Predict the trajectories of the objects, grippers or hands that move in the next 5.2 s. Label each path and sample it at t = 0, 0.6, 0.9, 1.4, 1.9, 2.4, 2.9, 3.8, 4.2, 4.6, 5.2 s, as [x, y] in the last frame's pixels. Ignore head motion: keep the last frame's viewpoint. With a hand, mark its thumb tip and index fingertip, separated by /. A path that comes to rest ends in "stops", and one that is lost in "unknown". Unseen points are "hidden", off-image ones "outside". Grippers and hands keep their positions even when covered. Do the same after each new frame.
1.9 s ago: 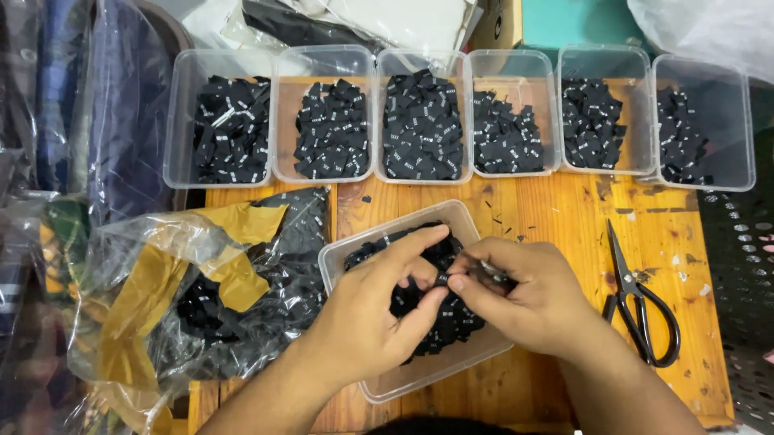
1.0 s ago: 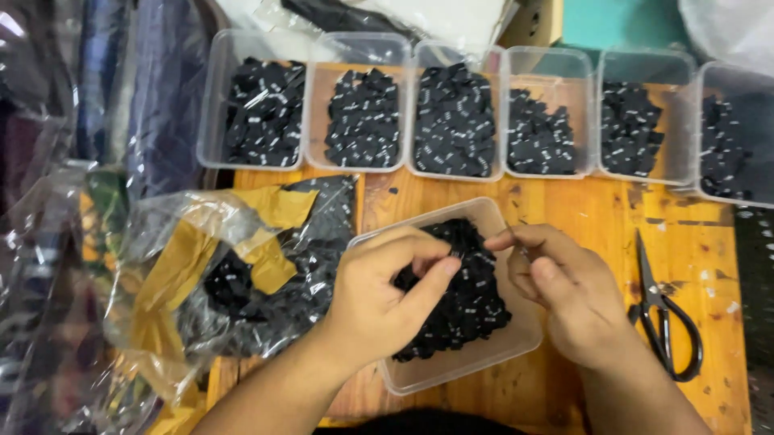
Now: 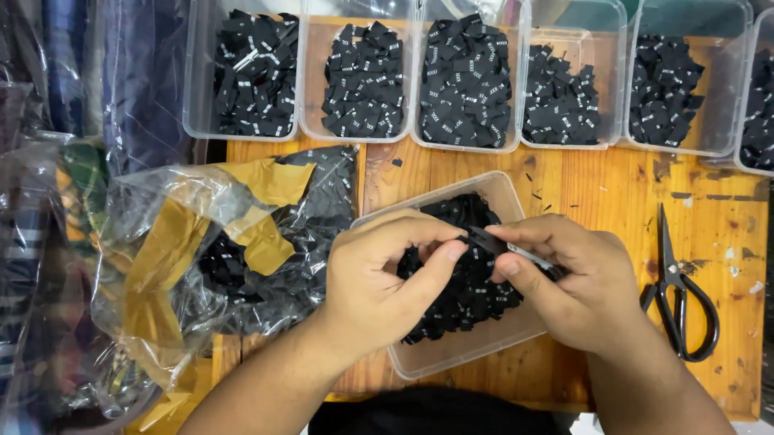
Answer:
small black thread snips: [518, 253] [515, 251] [514, 246] [518, 250] [506, 263] [506, 268] [505, 271] [507, 272] [507, 271] [527, 264] [540, 240]
small black fabric size label: [466, 239] [458, 237] [452, 235] [455, 238] [458, 249] [461, 253] [461, 255] [464, 258] [464, 258] [477, 269] [495, 263]
left hand: [460, 241]/[461, 240] [451, 239]/[460, 231] [440, 233]/[451, 215] [452, 245]/[442, 228] [454, 259]/[437, 232] [458, 265]/[440, 241] [461, 266]/[442, 242] [462, 270]/[445, 243] [462, 269]/[445, 246] [486, 279]/[472, 254] [480, 283]/[475, 245]
right hand: [501, 266]/[496, 234] [502, 265]/[495, 235] [501, 263]/[497, 230] [504, 265]/[500, 232] [493, 283]/[491, 245] [493, 287]/[489, 248] [491, 287]/[488, 248] [492, 286]/[490, 252] [493, 287]/[491, 248] [494, 276]/[491, 255] [519, 254]/[504, 257]

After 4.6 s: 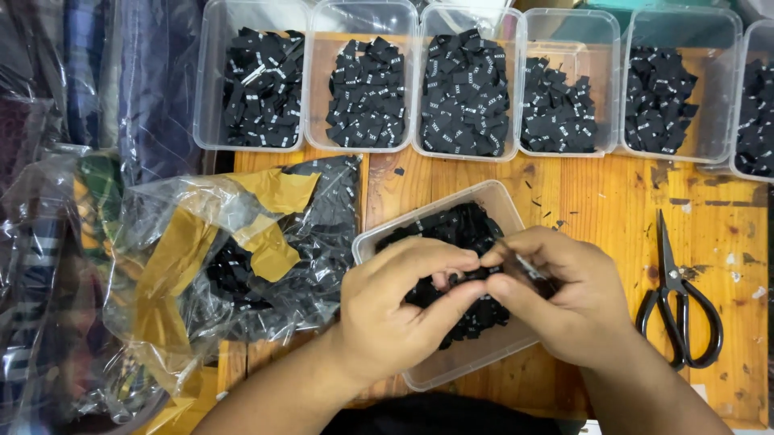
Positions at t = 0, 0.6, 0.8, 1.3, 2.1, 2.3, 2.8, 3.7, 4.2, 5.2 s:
small black thread snips: [526, 268] [539, 245] [528, 253] [525, 271] [529, 269] [532, 263] [522, 271] [499, 290] stops
small black fabric size label: [476, 273] [495, 268] [484, 272] [462, 282] [477, 278] [481, 268] [463, 266] [457, 279] [462, 286] [462, 290]
left hand: [485, 283]/[471, 259] [480, 287]/[474, 249] [473, 282]/[468, 250] [462, 287]/[454, 245] [474, 289]/[467, 248] [478, 283]/[476, 260] [458, 272]/[460, 258] [450, 283]/[457, 273] [455, 289]/[459, 281] [455, 294]/[461, 282]
right hand: [494, 280]/[491, 261] [518, 258]/[503, 262] [505, 268]/[493, 271] [491, 283]/[486, 258] [490, 274]/[488, 273] [495, 270]/[490, 269] [511, 284]/[493, 254] [486, 305]/[487, 274] [485, 309]/[487, 277] [485, 312]/[487, 285]

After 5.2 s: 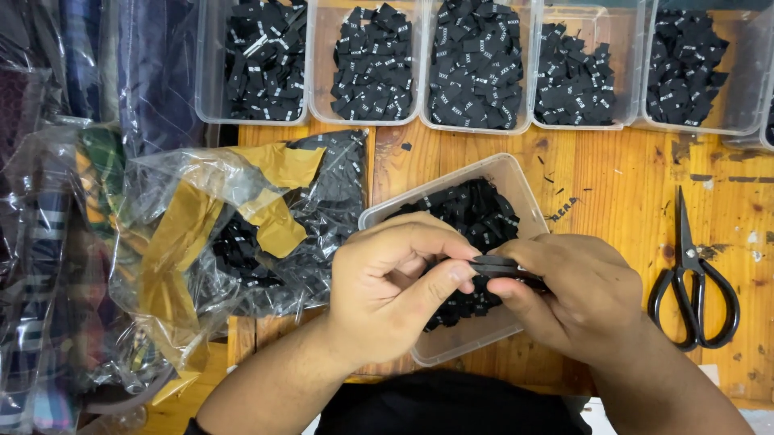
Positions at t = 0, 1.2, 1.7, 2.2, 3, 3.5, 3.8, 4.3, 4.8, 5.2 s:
small black thread snips: [508, 271] [505, 273] [507, 270] [566, 217] [585, 206] [596, 195] [594, 200] stops
small black fabric size label: [472, 263] [473, 268] [476, 265] [417, 182] hidden hidden hidden hidden hidden hidden
left hand: [464, 267]/[470, 256] [469, 274]/[471, 263] [471, 271]/[472, 260] [414, 198]/[420, 192] [384, 133]/[385, 87] [462, 273]/[472, 274] [489, 280]/[495, 287] [485, 248]/[484, 244] [456, 297]/[471, 289] [510, 266]/[508, 265]
right hand: [495, 287]/[497, 260] [496, 288]/[495, 259] [498, 284]/[493, 260] [548, 225]/[542, 194] [567, 207]/[560, 177] [572, 190]/[570, 164] [562, 199]/[566, 166] stops

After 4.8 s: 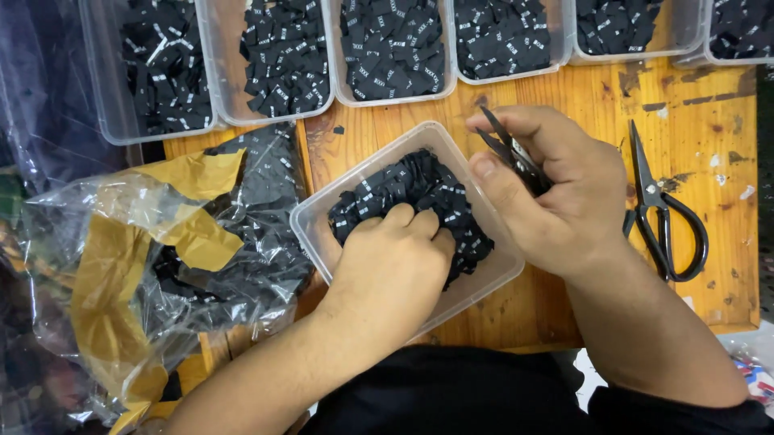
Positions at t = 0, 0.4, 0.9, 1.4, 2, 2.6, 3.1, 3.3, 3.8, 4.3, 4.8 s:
small black thread snips: [518, 155] [521, 154] [503, 164] [493, 199] [487, 217] [481, 223] [490, 213] [493, 208] [482, 213] [450, 216] [446, 221]
small black fabric size label: hidden hidden [402, 199] [394, 207] [415, 215] [418, 234] [430, 234] [421, 218] [423, 222] [398, 213] [391, 218]
left hand: [414, 274]/[426, 263] [449, 237]/[449, 235] [406, 219]/[407, 207] [395, 215]/[403, 250] [410, 235]/[424, 227] [403, 236]/[409, 204] [416, 244]/[408, 237] [404, 232]/[403, 203] [415, 230]/[418, 210] [389, 222]/[393, 209] [389, 225]/[387, 216]
right hand: [482, 154]/[484, 123] [488, 152]/[487, 119] [478, 179]/[475, 134] [453, 216]/[448, 205] [439, 233]/[444, 233] [436, 243]/[437, 232] [454, 226]/[447, 218] [454, 220]/[447, 215] [440, 226]/[442, 225] [446, 238]/[432, 224] [437, 244]/[428, 222]

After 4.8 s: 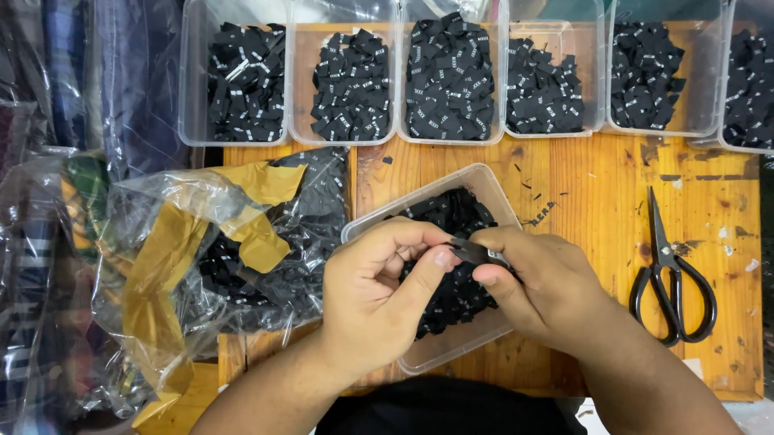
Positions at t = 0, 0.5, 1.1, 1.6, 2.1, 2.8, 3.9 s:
small black thread snips: [489, 256] [488, 257] [485, 260] [490, 239] [531, 246] [519, 261] [516, 251]
small black fabric size label: [451, 245] [455, 248] [454, 251] [461, 246] [465, 254] [469, 264] [469, 254]
left hand: [449, 252]/[448, 243] [450, 251]/[449, 245] [451, 256]/[450, 250] [452, 252]/[458, 240] [447, 274]/[475, 227] [465, 269]/[483, 236] [455, 257]/[457, 243]
right hand: [481, 275]/[468, 256] [480, 276]/[471, 257] [480, 274]/[477, 264] [494, 252]/[483, 248] [524, 277]/[493, 247] [478, 273]/[488, 276] [484, 267]/[474, 248]

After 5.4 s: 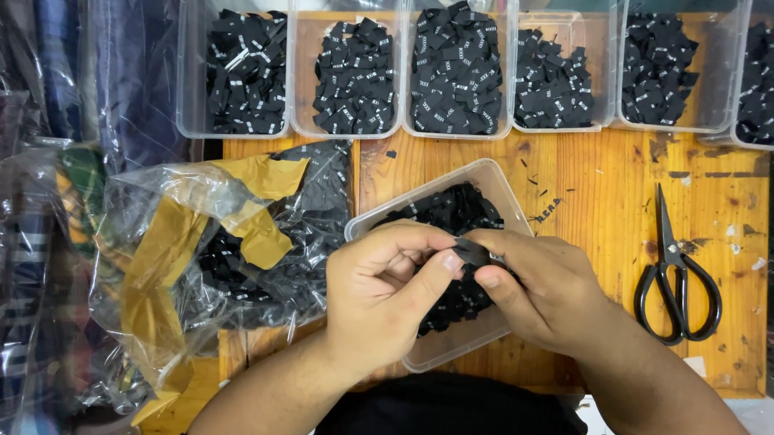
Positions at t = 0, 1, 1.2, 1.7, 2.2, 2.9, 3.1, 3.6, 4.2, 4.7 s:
small black thread snips: [490, 259] [490, 263] [489, 263] [487, 262] [485, 263] [575, 227] [553, 236] [547, 238] [562, 227] [569, 228]
small black fabric size label: [458, 248] [456, 250] [455, 251] [455, 253] [456, 252] [472, 237] [480, 238] [483, 250] [355, 244] hidden
left hand: [456, 257]/[454, 246] [451, 257]/[450, 248] [451, 257]/[451, 248] [454, 260]/[451, 249] [457, 258]/[456, 249] [454, 252]/[458, 251] [463, 261]/[467, 253] [470, 266]/[472, 250] [403, 205]/[409, 203] [257, 111]/[260, 114]
right hand: [484, 276]/[462, 249] [482, 278]/[462, 246] [482, 278]/[462, 247] [482, 279]/[462, 243] [481, 274]/[462, 247] [525, 228]/[520, 221] [500, 254]/[503, 239] [503, 247]/[506, 240] [521, 227]/[518, 195] [523, 226]/[522, 196]

